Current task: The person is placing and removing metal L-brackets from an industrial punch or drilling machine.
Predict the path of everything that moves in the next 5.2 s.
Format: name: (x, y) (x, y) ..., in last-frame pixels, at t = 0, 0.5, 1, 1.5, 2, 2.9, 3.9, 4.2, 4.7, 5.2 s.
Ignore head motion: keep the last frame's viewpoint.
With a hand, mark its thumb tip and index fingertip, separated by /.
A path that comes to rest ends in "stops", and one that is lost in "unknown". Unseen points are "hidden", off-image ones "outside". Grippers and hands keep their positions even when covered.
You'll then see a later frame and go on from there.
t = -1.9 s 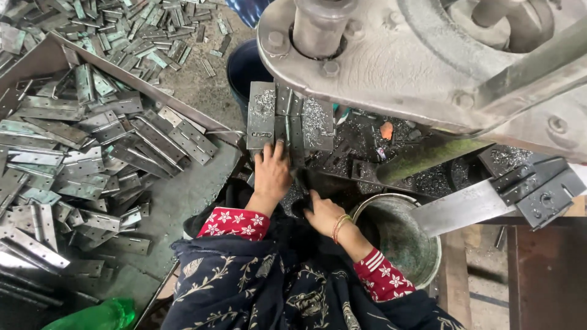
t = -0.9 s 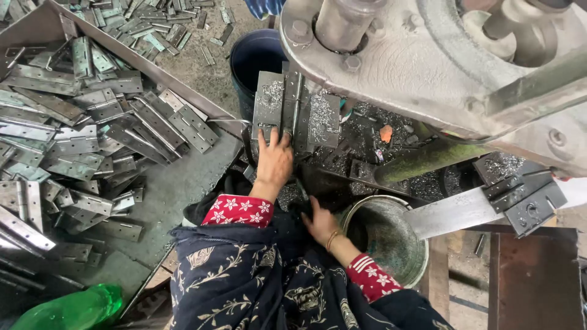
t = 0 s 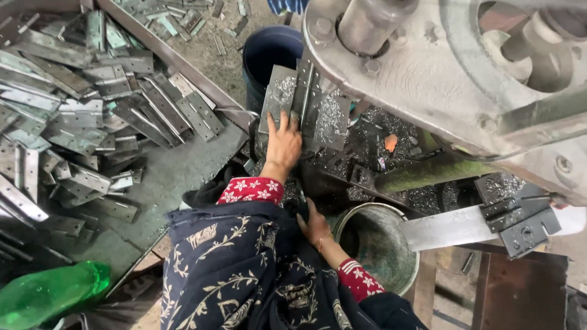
steel hinge with holes: (306, 93) (309, 98) (307, 97) (310, 91) (311, 91) (295, 124) (301, 133) (300, 125) (301, 120) (300, 113)
left hand: (296, 144)/(291, 141) (302, 131)/(299, 125) (299, 132)/(295, 127) (302, 120)/(299, 116) (302, 118)/(299, 114) (281, 161)/(282, 150) (297, 166)/(295, 144) (291, 155)/(290, 145) (292, 151)/(289, 146) (291, 143)/(289, 137)
right hand: (298, 216)/(308, 197) (298, 221)/(310, 200) (302, 213)/(313, 192) (305, 214)/(316, 193) (297, 218)/(308, 199) (296, 210)/(310, 190) (306, 168)/(305, 151) (303, 209)/(316, 184) (297, 219)/(310, 200) (298, 217)/(310, 200)

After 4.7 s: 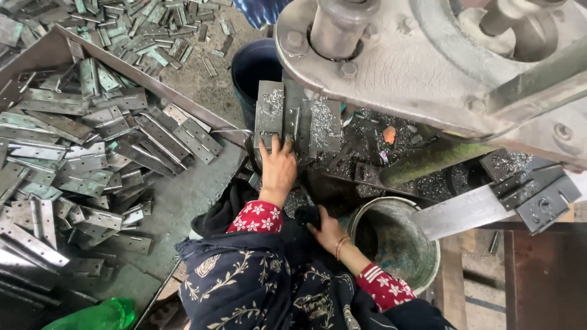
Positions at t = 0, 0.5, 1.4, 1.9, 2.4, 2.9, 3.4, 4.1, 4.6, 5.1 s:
steel hinge with holes: (296, 128) (295, 122) (294, 122) (296, 121) (295, 110) (297, 104) (295, 98) (145, 162) (155, 167) (177, 217)
dark steel hinge with holes: (145, 154) (145, 154) (145, 154) (145, 154) (145, 154) (145, 154) (145, 154) (150, 161) (152, 165) (141, 235)
cloth-wrapped lever handle: (308, 216) (308, 218) (311, 211) (310, 217) (310, 219) (313, 211) (312, 217) (316, 209) (321, 209) (317, 202)
left hand: (292, 160)/(289, 155) (291, 152)/(288, 146) (294, 161)/(288, 156) (295, 161)/(292, 157) (295, 145)/(292, 136) (295, 137)/(292, 134) (293, 131)/(287, 128) (169, 174)/(145, 173) (174, 184)/(147, 186) (167, 229)/(142, 222)
right hand: (309, 225)/(320, 204) (310, 223)/(319, 204) (311, 217)/(321, 197) (310, 224)/(318, 205) (309, 225)/(317, 205) (313, 219)/(321, 199) (309, 224)/(316, 205) (315, 215)/(323, 194) (319, 215)/(325, 194) (317, 210)/(322, 191)

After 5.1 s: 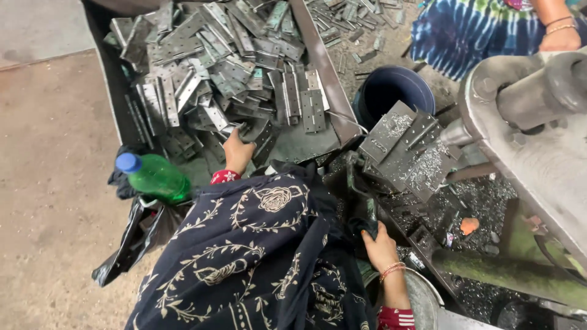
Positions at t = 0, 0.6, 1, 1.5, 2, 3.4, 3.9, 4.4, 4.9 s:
dark steel hinge with holes: (248, 133) (368, 152) (407, 168) (411, 163) (415, 164) (418, 151) stops
cloth-wrapped lever handle: (366, 226) (365, 226) (359, 224) (359, 229) (352, 235) (352, 229) (353, 228) stops
left hand: (252, 146)/(242, 126) (351, 143)/(348, 120) (384, 180)/(391, 161) (372, 196)/(373, 186) (383, 186)/(382, 178) (389, 171)/(388, 163) (388, 169)/(387, 163) (384, 172)/(385, 164) (384, 173)/(383, 165)
right hand: (364, 232)/(378, 221) (360, 230)/(378, 221) (358, 230)/(375, 221) (356, 235)/(375, 225) (348, 240)/(368, 232) (349, 233)/(366, 226) (350, 233)/(367, 225) (353, 230)/(372, 222) (355, 230)/(373, 221)

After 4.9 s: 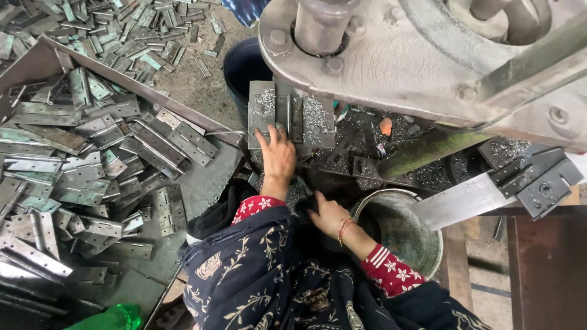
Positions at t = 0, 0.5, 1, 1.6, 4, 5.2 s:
dark steel hinge with holes: (290, 117) (289, 117) (290, 106) (287, 101) (280, 123) (283, 126)
left hand: (288, 150)/(283, 144) (288, 153)/(283, 147) (288, 146)/(285, 140) (288, 130)/(285, 125) (277, 162)/(272, 157) (289, 166)/(280, 155)

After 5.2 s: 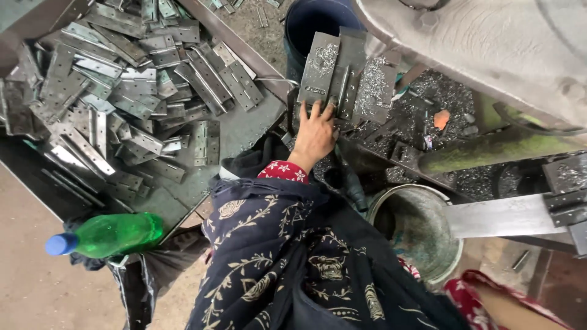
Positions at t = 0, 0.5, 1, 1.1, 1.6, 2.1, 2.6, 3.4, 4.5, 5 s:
dark steel hinge with holes: (344, 92) (343, 92) (342, 92) (343, 97) (343, 104) (356, 115) (345, 104) (342, 95) (345, 81) (347, 79)
cloth-wrapped lever handle: (347, 182) (347, 182) (347, 182) (347, 182) (347, 182) (347, 182) (347, 182) (333, 188) (336, 183) (339, 182)
left hand: (337, 134)/(331, 120) (334, 136)/(328, 120) (332, 129)/(327, 118) (330, 131)/(327, 119) (326, 135)/(330, 122) (325, 115)/(328, 110) (328, 128)/(333, 109) (330, 128)/(332, 118) (335, 119)/(332, 116) (338, 115)/(334, 112)

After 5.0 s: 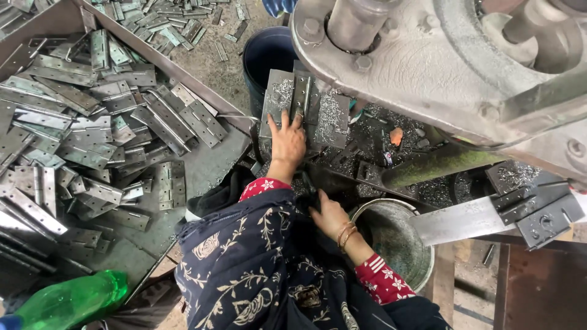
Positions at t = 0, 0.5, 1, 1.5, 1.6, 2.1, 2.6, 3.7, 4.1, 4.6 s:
dark steel hinge with holes: (305, 101) (308, 98) (307, 90) (280, 122) (262, 134) (169, 170) (165, 172) (145, 184) (155, 199) (161, 200)
cloth-wrapped lever handle: (311, 201) (309, 206) (311, 205) (313, 202) (313, 196) (311, 172) stops
left hand: (301, 136)/(298, 133) (301, 139)/(299, 134) (302, 123)/(297, 119) (283, 135)/(279, 120) (265, 138)/(264, 124) (164, 189)/(151, 172) (171, 191)/(148, 188) (171, 184)/(150, 172) (166, 189)/(142, 176) (133, 208)/(102, 195)
right hand: (311, 209)/(322, 188) (311, 210)/(318, 195) (315, 209)/(319, 194) (322, 202)/(325, 188) (322, 196)/(325, 182) (341, 213)/(345, 199) (349, 251)/(336, 224) (366, 244)/(358, 233) (354, 239)/(347, 230) (346, 238)/(339, 227)

